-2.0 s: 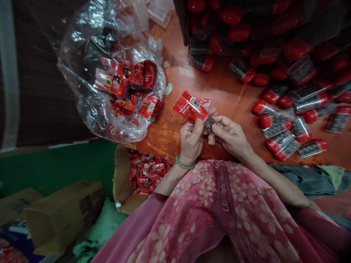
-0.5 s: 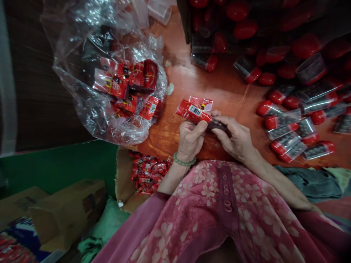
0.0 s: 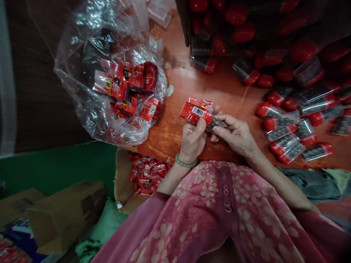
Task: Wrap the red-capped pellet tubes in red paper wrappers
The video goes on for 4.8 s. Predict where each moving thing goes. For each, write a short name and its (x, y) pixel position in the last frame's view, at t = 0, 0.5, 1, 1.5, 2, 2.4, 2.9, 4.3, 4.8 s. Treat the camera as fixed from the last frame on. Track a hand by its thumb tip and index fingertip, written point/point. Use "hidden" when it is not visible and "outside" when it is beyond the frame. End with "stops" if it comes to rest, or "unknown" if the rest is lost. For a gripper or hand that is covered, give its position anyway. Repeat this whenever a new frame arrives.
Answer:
red-capped pellet tube: (215, 123) (214, 128) (221, 153) (183, 171) hidden hidden hidden hidden hidden
red printed wrapper: (196, 115) (198, 124) (215, 151) (184, 172) hidden hidden hidden hidden hidden
red-capped pellet tube: (269, 111) (269, 111) (269, 111) (269, 111) (270, 111) (259, 114) (262, 120) (234, 131) (229, 143)
red printed wrapper: hidden hidden hidden hidden hidden hidden (200, 107) (206, 130) (208, 145)
left hand: (208, 118)/(215, 116) (212, 126)/(218, 119) (234, 163)/(240, 153) (195, 178)/(204, 168) (175, 150)/(170, 138) (201, 116)/(206, 106) (205, 116)/(205, 113) (211, 137)/(206, 134) (214, 146)/(210, 146)
right hand: (212, 129)/(209, 121) (217, 137)/(220, 126) (226, 171)/(235, 153) (212, 183)/(215, 164) (266, 118)/(266, 111) (249, 120)/(254, 112) (277, 101)/(259, 108) (230, 140)/(223, 128) (225, 150)/(217, 143)

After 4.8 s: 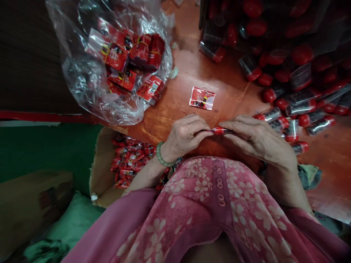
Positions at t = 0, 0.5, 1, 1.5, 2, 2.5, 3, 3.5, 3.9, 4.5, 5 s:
red-capped pellet tube: (227, 131) (224, 132) (224, 130) (226, 134) (231, 153) (242, 167) (245, 157) (235, 136) (238, 131) (233, 123) (227, 116)
red printed wrapper: (207, 131) (206, 133) (208, 132) (207, 135) (214, 144) (219, 151) (220, 146) (215, 135) (215, 130) (205, 111) (205, 107)
left hand: (214, 132)/(209, 132) (214, 136)/(209, 136) (214, 134)/(210, 134) (215, 138)/(215, 138) (223, 148)/(218, 150) (228, 154)/(221, 157) (233, 152)/(225, 151) (228, 141)/(223, 142) (226, 130)/(222, 123) (220, 122)/(214, 120) (218, 117)/(219, 121)
right hand: (224, 135)/(216, 130) (222, 137)/(211, 135) (224, 137)/(211, 134) (222, 139)/(215, 134) (227, 153)/(223, 148) (230, 159)/(224, 153) (232, 154)/(229, 147) (233, 138)/(227, 133) (235, 131)/(231, 126) (222, 129)/(218, 122) (216, 128)/(216, 123)

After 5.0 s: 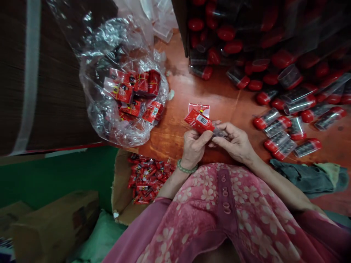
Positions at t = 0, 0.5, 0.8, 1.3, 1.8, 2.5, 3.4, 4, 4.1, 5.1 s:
red-capped pellet tube: (214, 130) (212, 129) (211, 129) (195, 143) hidden hidden hidden hidden hidden hidden
red printed wrapper: (199, 121) (204, 123) (208, 127) (196, 144) hidden hidden hidden hidden hidden hidden
red-capped pellet tube: (267, 119) (267, 119) (267, 119) (267, 119) (267, 119) (267, 119) (244, 119) (226, 136) (227, 137) (223, 137)
red printed wrapper: hidden hidden hidden hidden hidden (198, 112) (198, 112) (207, 138) (208, 139) (205, 140)
left hand: (211, 129)/(215, 131) (205, 122)/(217, 123) (215, 130)/(223, 133) (200, 149)/(206, 142) (149, 168)/(142, 160) (199, 122)/(204, 116) (201, 118)/(199, 121) (213, 140)/(208, 141) (214, 141)/(209, 141) (217, 143)/(215, 139)
right hand: (212, 139)/(213, 134) (209, 139)/(213, 135) (212, 143)/(218, 138) (203, 160)/(207, 150) (203, 119)/(199, 113) (222, 124)/(212, 118) (237, 125)/(231, 120) (222, 144)/(215, 135) (221, 145)/(214, 137) (215, 144)/(213, 140)

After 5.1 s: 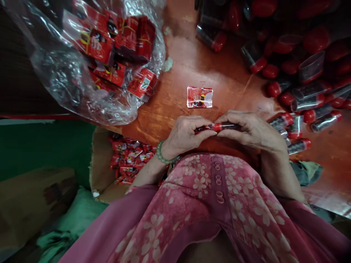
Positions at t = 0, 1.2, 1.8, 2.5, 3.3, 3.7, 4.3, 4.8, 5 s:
red-capped pellet tube: (227, 127) (230, 123) (228, 125) (229, 121) (218, 117) (225, 111) (222, 107) stops
red printed wrapper: (205, 129) (210, 125) (213, 127) (211, 116) (197, 96) (205, 89) (207, 89) (214, 98) (213, 98)
left hand: (218, 133)/(215, 128) (214, 128)/(216, 128) (217, 129)/(214, 132) (214, 134)/(216, 116) (218, 107)/(219, 104) (223, 103)/(218, 98) (225, 97)/(221, 103) (226, 106)/(221, 110) (229, 107)/(220, 112)
right hand: (217, 134)/(213, 130) (221, 130)/(217, 123) (218, 134)/(212, 127) (222, 125)/(223, 119) (220, 123)/(213, 117) (218, 117)/(217, 111) (219, 114)/(215, 111) (226, 113)/(216, 113) (226, 113)/(214, 111)

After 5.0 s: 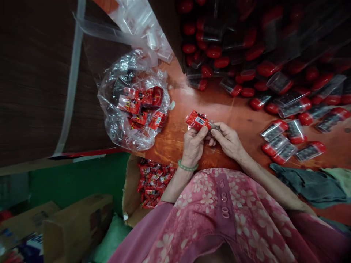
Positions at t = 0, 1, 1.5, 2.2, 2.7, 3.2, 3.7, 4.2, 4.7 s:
red-capped pellet tube: (208, 125) (207, 131) (176, 157) hidden hidden hidden hidden hidden hidden
red printed wrapper: (199, 122) (204, 131) (177, 158) hidden hidden hidden hidden hidden hidden
red-capped pellet tube: (275, 131) (275, 131) (275, 131) (264, 131) (238, 132) (231, 134) (233, 134) (233, 131) (225, 150)
red printed wrapper: hidden hidden hidden hidden hidden (195, 117) (194, 119) (207, 137) (210, 150)
small stack of red wrappers: (192, 119) (192, 119) (192, 119) (199, 123) (196, 120) stops
left hand: (209, 126)/(210, 130) (211, 132)/(215, 135) (193, 155)/(195, 150) (201, 132)/(196, 118) (199, 122)/(201, 121) (200, 122)/(200, 121) (197, 122)/(197, 124) (208, 143)/(210, 142) (213, 153)/(212, 153)
right hand: (211, 131)/(207, 130) (209, 142)/(218, 136) (197, 167)/(199, 155) (253, 136)/(259, 123) (235, 140)/(227, 131) (229, 135)/(230, 122) (228, 136)/(231, 125) (226, 138)/(227, 126) (221, 156)/(216, 148)

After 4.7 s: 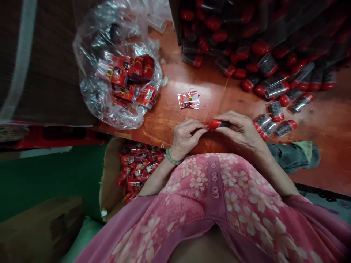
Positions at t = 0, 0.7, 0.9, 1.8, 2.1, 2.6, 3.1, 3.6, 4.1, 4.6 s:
red-capped pellet tube: (220, 124) (218, 136) (218, 134) (226, 125) (224, 124) (219, 119) (216, 117) (211, 114) (209, 109) (209, 106)
red printed wrapper: (204, 126) (206, 136) (203, 134) (209, 121) (207, 120) (206, 115) (198, 108) (195, 106) (198, 102) (199, 102)
left hand: (208, 129)/(206, 129) (209, 136)/(209, 138) (209, 135)/(210, 137) (212, 127)/(212, 128) (218, 122)/(214, 124) (217, 118)/(214, 124) (207, 109)/(205, 114) (207, 105)/(207, 108) (208, 103)/(212, 106) (213, 103)/(216, 108)
right hand: (216, 129)/(211, 122) (216, 138)/(208, 136) (214, 136)/(207, 134) (220, 126)/(217, 123) (217, 125)/(214, 121) (216, 119)/(212, 116) (215, 120)/(212, 117) (210, 119)/(209, 116) (209, 117)/(210, 114) (210, 114)/(215, 113)

